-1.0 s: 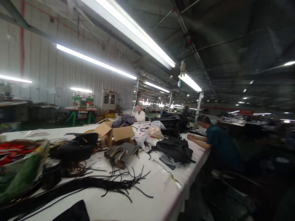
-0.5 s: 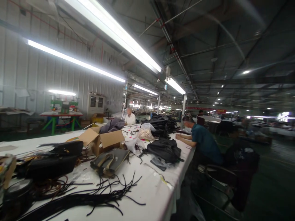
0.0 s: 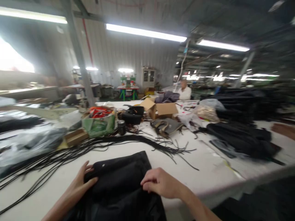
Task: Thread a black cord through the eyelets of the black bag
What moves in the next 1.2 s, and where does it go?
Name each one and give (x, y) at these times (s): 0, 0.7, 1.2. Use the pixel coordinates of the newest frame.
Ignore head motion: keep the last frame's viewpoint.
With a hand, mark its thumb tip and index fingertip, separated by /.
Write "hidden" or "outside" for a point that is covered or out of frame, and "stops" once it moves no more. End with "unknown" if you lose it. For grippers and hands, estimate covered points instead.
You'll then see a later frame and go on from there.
black fabric bag with eyelets: (118, 190) (119, 193) (116, 182)
left hand: (94, 174)/(87, 161) (99, 175)/(98, 182) (93, 167)/(93, 173)
right hand: (142, 186)/(141, 188) (127, 167)/(130, 170) (131, 138)/(134, 138)

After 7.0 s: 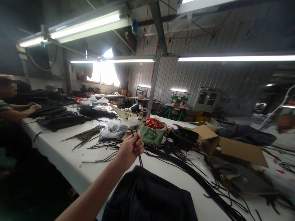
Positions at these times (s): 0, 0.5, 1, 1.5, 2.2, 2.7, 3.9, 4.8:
black fabric bag with eyelets: (150, 200) (150, 200) (150, 200) (150, 200) outside outside outside outside
black cord: (141, 163) (141, 164) (167, 193) (175, 190) (156, 175) (152, 176) (150, 178) (165, 184)
left hand: (141, 132)/(139, 137) (142, 132)/(140, 139) (176, 151)/(172, 164) (182, 126)/(182, 137) (152, 174)/(150, 174) (146, 174)/(147, 175) (149, 172)/(150, 171) unknown

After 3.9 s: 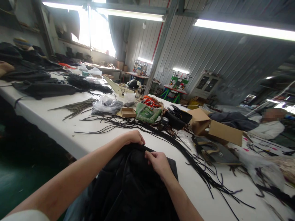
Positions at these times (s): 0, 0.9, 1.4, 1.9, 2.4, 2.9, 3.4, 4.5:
black fabric bag with eyelets: (134, 187) (145, 187) (146, 185) (148, 183) (147, 185) (157, 179) stops
black cord: (144, 149) (157, 155) (164, 158) (164, 158) (161, 157) (162, 144) (172, 143) (168, 145)
right hand: (146, 151)/(145, 159) (171, 158)/(170, 164) (169, 161)/(166, 167) (170, 160)/(168, 166) (165, 159)/(164, 166) (174, 167)/(167, 160) (183, 160)/(181, 156) (177, 123)/(167, 132)

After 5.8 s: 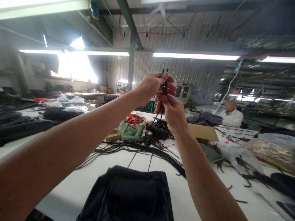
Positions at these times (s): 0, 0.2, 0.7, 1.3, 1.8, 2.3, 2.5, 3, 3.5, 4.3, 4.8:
black fabric bag with eyelets: (131, 198) (131, 198) (131, 198) (131, 198) (131, 198) (131, 198) (131, 198) (131, 198) outside outside outside
black cord: (157, 126) (156, 137) (159, 146) (157, 137) (155, 141) (128, 135) (141, 132) (137, 164) (137, 178) (154, 212) (117, 214)
left hand: (168, 75)/(172, 83) (172, 83)/(175, 91) (166, 101)/(165, 106) (171, 89)/(170, 96) (167, 91)/(167, 98) (138, 96)/(141, 99) (150, 105)/(152, 108) (122, 143)/(117, 149) (83, 190)/(86, 193) outside outside
right hand: (160, 96)/(159, 102) (159, 100)/(157, 107) (157, 111)/(155, 118) (161, 96)/(157, 106) (158, 99)/(155, 107) unknown

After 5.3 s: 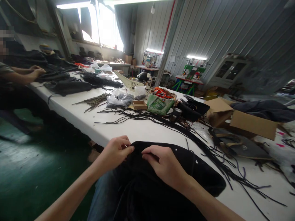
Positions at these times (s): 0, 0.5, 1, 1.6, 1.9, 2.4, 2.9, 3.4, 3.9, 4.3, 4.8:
black fabric bag with eyelets: (166, 184) (167, 187) (167, 190) (162, 186) stops
black cord: (141, 154) (138, 160) (133, 160) (125, 160) (125, 161) (94, 142) (85, 128) (91, 133) (135, 147) (135, 146) (136, 148)
left hand: (135, 147)/(129, 156) (135, 148)/(127, 157) (135, 149)/(126, 158) (119, 161)/(124, 156) (123, 163)/(124, 157) (65, 113)/(70, 109) (50, 83)/(56, 80) (95, 110)/(101, 103) (134, 144)/(136, 148) (133, 145)/(134, 148) (134, 149)/(133, 151)
right hand: (144, 157)/(140, 157) (141, 162)/(136, 161) (135, 165)/(131, 163) (127, 169)/(126, 161) (126, 168)/(125, 160) (140, 142)/(145, 156) (129, 135)/(137, 151) (135, 154)/(136, 151) (134, 155)/(135, 147) (134, 155)/(135, 147) (132, 153)/(136, 148)

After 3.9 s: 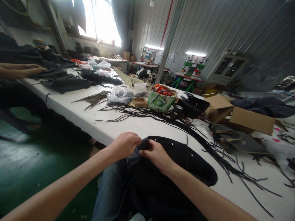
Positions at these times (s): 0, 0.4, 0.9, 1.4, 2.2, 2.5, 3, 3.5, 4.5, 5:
black cord: (139, 145) (139, 144) (139, 146) (139, 146) (144, 145) (146, 145) (170, 132) (166, 135) (157, 143) (157, 141)
left hand: (138, 142)/(139, 146) (137, 142)/(138, 146) (138, 146)/(137, 149) (137, 147)/(136, 149) (140, 145)/(142, 149) (141, 145)/(144, 147) (138, 151)/(128, 135) (132, 159)/(134, 145) (150, 138)/(152, 141) (149, 138)/(152, 140)
right hand: (138, 153)/(139, 145) (139, 152)/(140, 145) (137, 151)/(140, 146) (137, 151)/(139, 146) (142, 149)/(141, 149) (142, 147)/(141, 149) (188, 126)/(189, 126) unknown

